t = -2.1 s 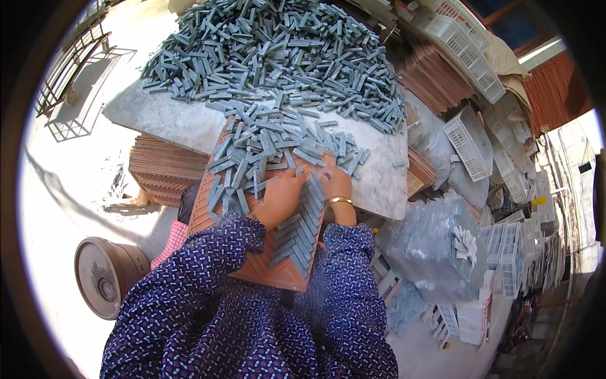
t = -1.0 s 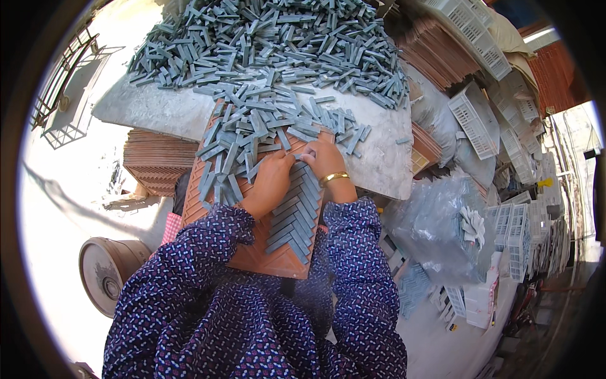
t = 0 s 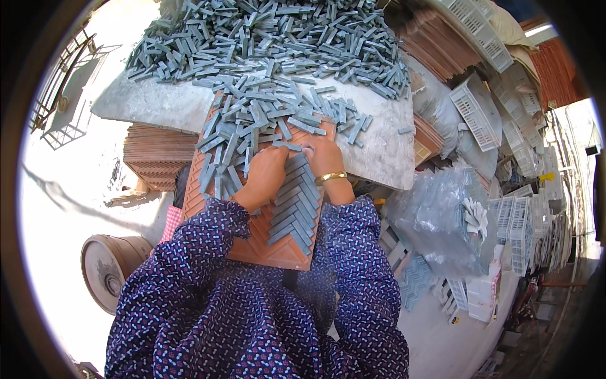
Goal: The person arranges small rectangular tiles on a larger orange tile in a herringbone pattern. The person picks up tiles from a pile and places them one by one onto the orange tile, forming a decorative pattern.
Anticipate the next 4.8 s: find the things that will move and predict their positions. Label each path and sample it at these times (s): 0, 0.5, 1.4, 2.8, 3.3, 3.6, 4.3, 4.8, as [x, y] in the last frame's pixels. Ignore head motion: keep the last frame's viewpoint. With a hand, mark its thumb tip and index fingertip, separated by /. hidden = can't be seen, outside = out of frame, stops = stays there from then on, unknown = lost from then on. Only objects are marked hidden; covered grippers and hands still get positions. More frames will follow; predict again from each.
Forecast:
small gray-blue tile: [301, 125] [301, 125] [332, 150] [317, 146] hidden hidden hidden hidden
small gray-blue tile: [289, 146] [297, 149] [306, 157] hidden hidden hidden hidden hidden
small gray-blue tile: hidden hidden [305, 128] [310, 128] [304, 151] [303, 150] [304, 151] hidden
small gray-blue tile: hidden hidden hidden [299, 131] [299, 131] [299, 131] [299, 131] [298, 152]
left hand: [280, 162]/[283, 160] [283, 161]/[288, 155] [294, 177]/[297, 164] [289, 167]/[303, 153] [287, 162]/[294, 149] [280, 168]/[292, 152] [284, 163]/[296, 151] [281, 179]/[284, 170]
right hand: [304, 150]/[306, 148] [309, 142]/[311, 138] [339, 161]/[342, 153] [322, 135]/[323, 125] [314, 152]/[310, 142] [317, 146]/[315, 137] [322, 147]/[321, 143] [310, 158]/[315, 156]

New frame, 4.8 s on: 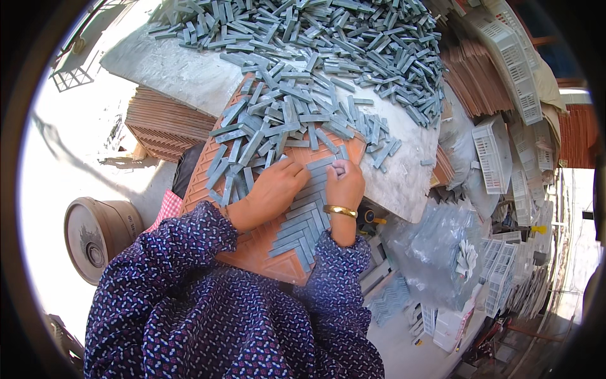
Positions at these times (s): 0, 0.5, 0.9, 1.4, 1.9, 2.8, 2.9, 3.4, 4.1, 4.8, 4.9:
left hand: [295, 186]/[301, 178] [302, 183]/[308, 170] [298, 182]/[308, 171] [304, 181]/[308, 176] [303, 176]/[314, 167] [307, 190]/[321, 167] [309, 190]/[323, 167] [296, 161]/[306, 148] [312, 153]/[316, 140] [326, 147]/[327, 137] [336, 150]/[334, 138]
right hand: [328, 168]/[334, 167] [324, 171]/[328, 167] [338, 166]/[341, 168] [341, 214]/[339, 213] [338, 217]/[340, 215] [350, 189]/[350, 186] [352, 180]/[353, 177] [349, 150]/[352, 142] [347, 155]/[351, 147] stops

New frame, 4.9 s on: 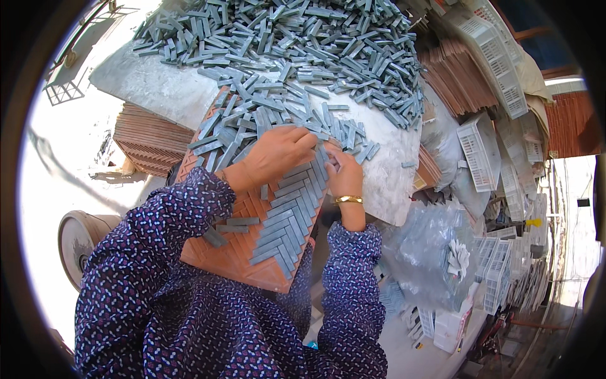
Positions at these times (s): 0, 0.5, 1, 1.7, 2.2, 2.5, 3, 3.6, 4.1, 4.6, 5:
bunch of gray-blue tiles: hidden hidden hidden [230, 134] [230, 134] [230, 134] [230, 134] [226, 169] [238, 148] [258, 129] [246, 127]
left hand: [311, 156]/[309, 144] [289, 163]/[298, 153] [287, 161]/[311, 145] [290, 145]/[290, 137] [283, 147]/[285, 142] [280, 156]/[285, 152] [269, 168]/[286, 153] [215, 244]/[220, 216] [227, 237]/[237, 190] [232, 210]/[247, 166] [211, 176]/[213, 126]
right hand: [326, 165]/[328, 150] [325, 163]/[329, 158] [334, 245]/[336, 240] [311, 243]/[314, 239] [312, 246]/[315, 242] [314, 247]/[317, 243] [310, 193]/[324, 174] [258, 202]/[264, 183] [228, 143]/[234, 123] [296, 70]/[310, 65] [244, 114]/[247, 100]

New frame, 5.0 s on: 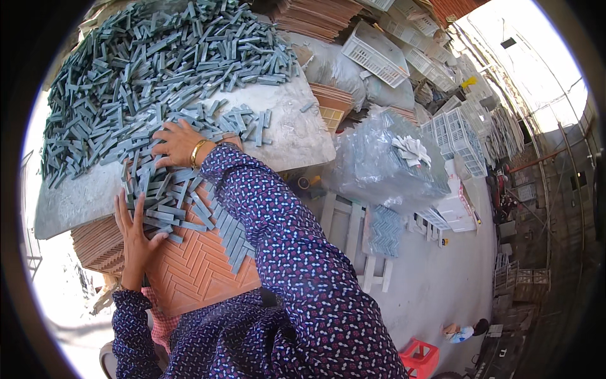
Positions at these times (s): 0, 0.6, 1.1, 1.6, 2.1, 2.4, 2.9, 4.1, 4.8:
small gray-blue tile: hidden [172, 235] [179, 237] [202, 281] [203, 279] [205, 274] [206, 270] [202, 274] [202, 274]
small gray-blue tile: hidden [194, 229] [196, 229] [229, 278] [223, 273] stops
small gray-blue tile: hidden hidden [207, 218] [207, 218] [207, 218] [207, 218] [207, 218] [208, 215] [216, 258]
left hand: [165, 233]/[140, 194] [162, 164]/[153, 144] [172, 244]/[175, 231] [207, 293]/[198, 282] [212, 290]/[202, 282] [210, 284]/[202, 278] [213, 279]/[204, 273] [198, 252]/[186, 246] [173, 240]/[161, 227]
right hand: [157, 167]/[153, 155] [154, 148]/[158, 135] [210, 233]/[204, 218] [236, 282]/[225, 263] [230, 277]/[219, 260] [228, 274]/[220, 257] [233, 272]/[223, 259] [218, 219]/[218, 208] [226, 259]/[212, 246]

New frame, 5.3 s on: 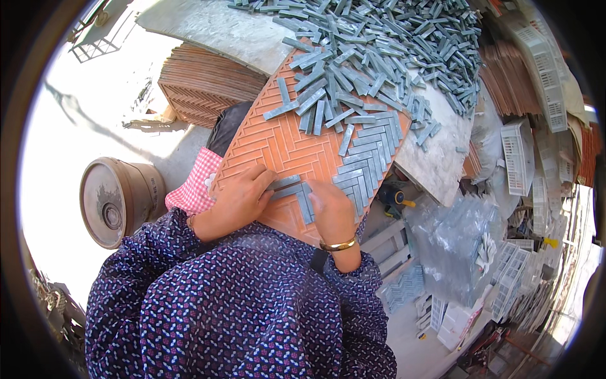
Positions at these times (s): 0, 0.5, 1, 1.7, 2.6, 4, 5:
small gray-blue tile: [347, 140] [347, 140] [341, 135] [313, 180] [315, 188] stops
small gray-blue tile: [306, 119] [306, 119] [303, 110] [289, 168] [300, 170] stops
small gray-blue tile: [319, 117] [319, 117] [319, 117] [319, 117] [320, 117] [319, 173] [320, 179]
left hand: [270, 195]/[275, 179] [279, 191]/[286, 181] [314, 136]/[306, 120] [273, 176]/[276, 166] [288, 179]/[291, 168] [286, 181]/[293, 169] [287, 179]/[296, 168]
right hand: [312, 197]/[311, 181] [335, 172]/[338, 159] [339, 148]/[351, 136] [311, 191]/[314, 168] [311, 125]/[327, 116] [319, 181]/[321, 159] [315, 169]/[323, 162]

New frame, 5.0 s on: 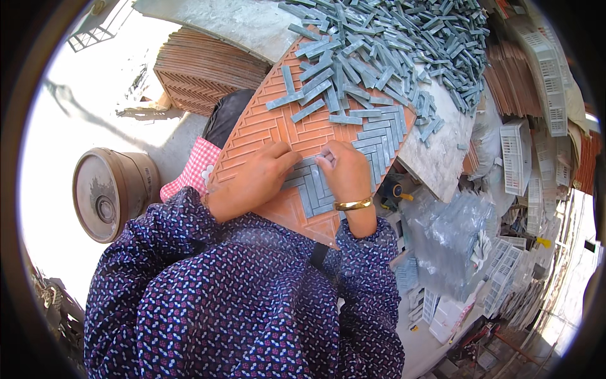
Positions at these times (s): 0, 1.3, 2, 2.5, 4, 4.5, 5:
small gray-blue tile: [308, 110] [303, 154] stops
small gray-blue tile: [332, 99] [326, 148] [327, 161] stops
small gray-blue tile: hidden [341, 116] [342, 118] [331, 146] stops
small gray-blue tile: hidden [330, 99] [330, 99] [330, 99] [297, 134] [305, 143] [311, 140]
left hand: [288, 171]/[298, 161] [288, 164]/[296, 149] [296, 151]/[299, 144] [303, 152]/[306, 147] [284, 140]/[285, 128] [290, 151]/[296, 138] [293, 147]/[300, 139]
right hand: [317, 162]/[325, 154] [321, 158]/[330, 140] [336, 125]/[346, 116] [332, 164]/[341, 152] [341, 189]/[345, 182] [342, 192]/[347, 185] [336, 154]/[340, 147]

